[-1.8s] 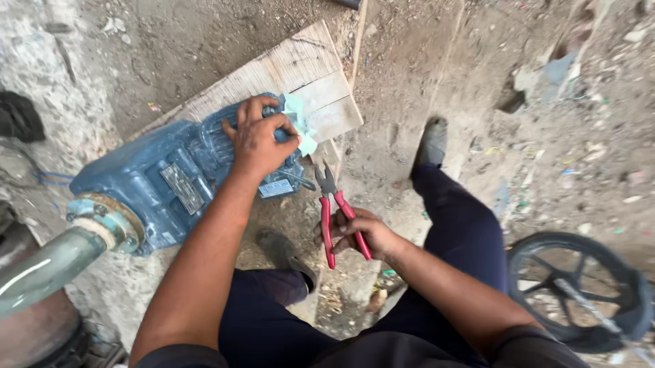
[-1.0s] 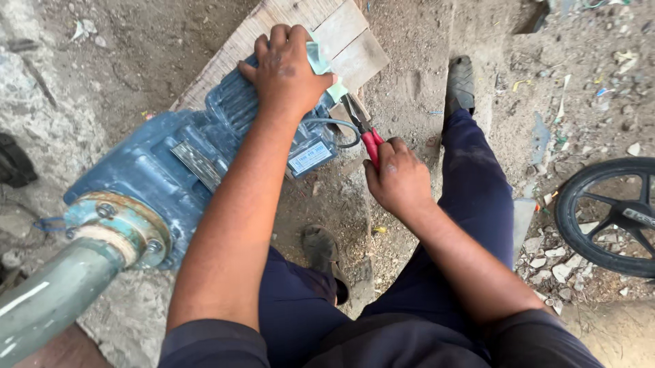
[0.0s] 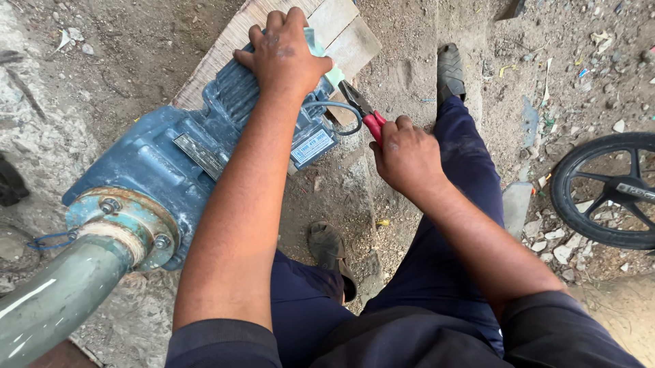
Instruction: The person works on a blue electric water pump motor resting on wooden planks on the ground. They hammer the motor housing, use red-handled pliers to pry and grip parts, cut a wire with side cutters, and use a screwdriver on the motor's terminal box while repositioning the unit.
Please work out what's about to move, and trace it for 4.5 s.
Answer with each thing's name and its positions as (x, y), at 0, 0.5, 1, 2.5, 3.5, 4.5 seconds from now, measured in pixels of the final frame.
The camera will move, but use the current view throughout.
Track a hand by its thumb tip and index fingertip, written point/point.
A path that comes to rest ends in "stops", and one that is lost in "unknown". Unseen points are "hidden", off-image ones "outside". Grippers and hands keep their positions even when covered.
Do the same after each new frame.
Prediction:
red-handled pliers: (369, 118) (369, 120) (367, 123) (354, 42) (351, 51) (349, 36)
thin metal split pin: hidden hidden hidden hidden (314, 19) outside
left hand: (326, 65)/(300, 19) (326, 67)/(300, 15) (322, 65)/(301, 17) (318, 78)/(290, 40) (315, 84)/(286, 42) (261, 27)/(266, 17)
right hand: (374, 147)/(392, 136) (380, 148)/(391, 139) (376, 154)/(387, 146) (357, 67)/(372, 61) (359, 80)/(376, 74) (356, 73)/(369, 65)

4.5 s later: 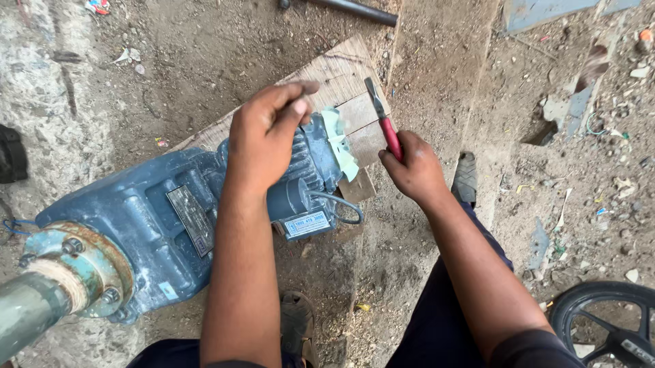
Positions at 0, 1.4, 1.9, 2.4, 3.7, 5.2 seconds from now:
red-handled pliers: (385, 121) (361, 112) stops
ball-peen hammer: (343, 5) outside outside (309, 199) (132, 326) (146, 326)
thin metal split pin: (327, 81) (235, 351) (220, 307) (201, 239) hidden hidden
left hand: (303, 100)/(311, 93) outside/(260, 367) (231, 333)/(228, 331) (215, 254)/(208, 269) (233, 233)/(229, 235) (236, 229)/(232, 228)
right hand: (382, 155)/(396, 151) (353, 17)/outside outside (403, 179)/(403, 170) (252, 219)/(247, 205) (259, 222)/(262, 203)

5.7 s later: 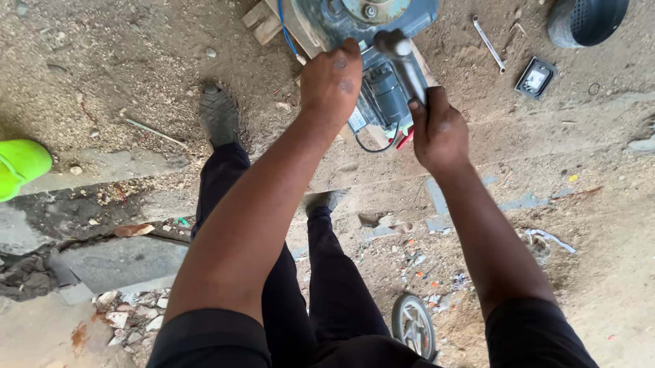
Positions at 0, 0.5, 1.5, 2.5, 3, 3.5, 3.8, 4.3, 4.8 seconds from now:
ball-peen hammer: (406, 70) (451, 74) (386, 77) (397, 63) (389, 76) (407, 71) stops
thin metal split pin: hidden (358, 77) hidden hidden hidden hidden hidden hidden (359, 58)
left hand: (345, 61)/(345, 57) (340, 74)/(336, 65) (348, 69)/(341, 57) (348, 70)/(338, 62) (349, 70)/(343, 64) (348, 70)/(341, 64) (347, 70)/(342, 65) (347, 72)/(340, 69) (342, 76)/(335, 73)
right hand: (412, 103)/(422, 103) (449, 104)/(430, 117) (399, 106)/(410, 101) (405, 95)/(415, 97) (400, 105)/(412, 102) (405, 101)/(417, 100) (410, 97)/(420, 98) stops

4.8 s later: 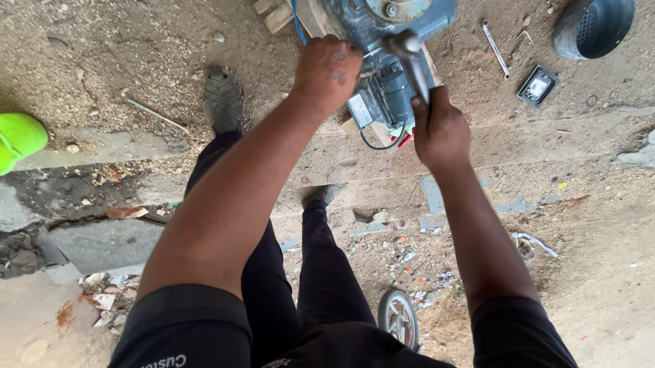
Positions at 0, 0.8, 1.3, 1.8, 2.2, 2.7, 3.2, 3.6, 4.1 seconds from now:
ball-peen hammer: (414, 70) (412, 75) (422, 66) (489, 143) (471, 140) (485, 54) (485, 54) hidden hidden
thin metal split pin: (370, 53) (376, 50) (379, 48) (387, 79) (384, 97) (388, 103) (408, 181) (424, 156) (416, 152)
left hand: (352, 70)/(345, 66) (356, 62)/(355, 65) (357, 61)/(355, 64) (369, 99)/(357, 108) (364, 117)/(357, 125) (374, 122)/(368, 129) (407, 187)/(396, 183) (411, 123)/(431, 110) (406, 124)/(412, 117)
right hand: (420, 98)/(430, 102) (414, 101)/(424, 103) (427, 94)/(436, 99) (478, 157)/(463, 157) (460, 153)/(457, 154) (452, 141)/(469, 126) (410, 183)/(418, 172) (424, 163)/(429, 159) (414, 154)/(420, 152)

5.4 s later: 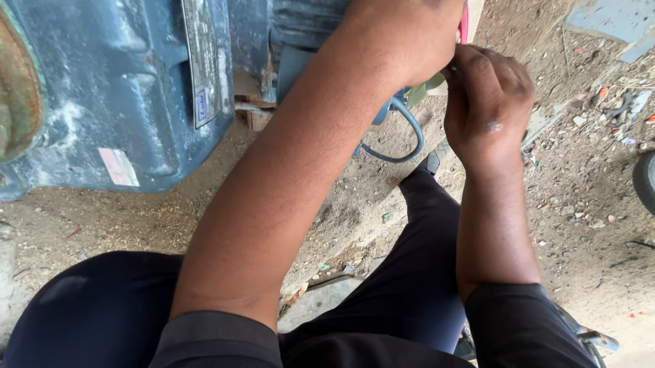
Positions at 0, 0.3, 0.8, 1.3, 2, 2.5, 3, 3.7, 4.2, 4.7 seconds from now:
left hand: (445, 30)/(445, 9) (450, 39)/(442, 27) (451, 42)/(436, 48) (451, 37)/(440, 43) (436, 38)/(434, 26) (439, 31)/(441, 15) (443, 29)/(443, 16) (433, 61)/(448, 11) (421, 53)/(428, 33) (423, 55)/(432, 30)
right hand: (463, 70)/(458, 59) (462, 58)/(455, 54) (454, 63)/(448, 50) (455, 59)/(453, 53) (462, 67)/(456, 63) (461, 67)/(454, 51) (463, 68)/(455, 53) outside unknown

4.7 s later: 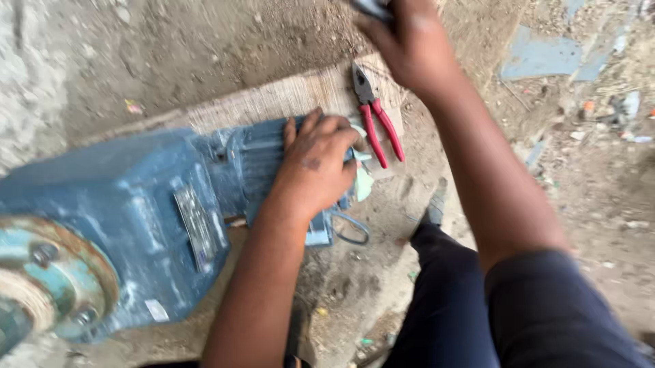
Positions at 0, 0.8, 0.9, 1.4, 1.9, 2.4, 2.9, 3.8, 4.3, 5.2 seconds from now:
ball-peen hammer: (370, 7) (447, 172) (438, 178) (431, 191) (411, 194) (421, 182) (421, 170) (416, 177) (417, 178) (444, 191)
left hand: (359, 166)/(359, 149) (364, 174)/(372, 163) (363, 173)/(373, 162) (368, 161)/(375, 164) (366, 163)/(378, 158) (369, 146)/(369, 139) (365, 142)/(364, 129) unknown
right hand: (364, 21)/outside (442, 199)/(457, 186) (437, 202)/(457, 188) (434, 207)/(447, 189) (422, 209)/(434, 190) (428, 202)/(441, 185) (429, 196)/(443, 183) (436, 202)/(447, 191) (430, 198)/(439, 186) (434, 204)/(444, 187)

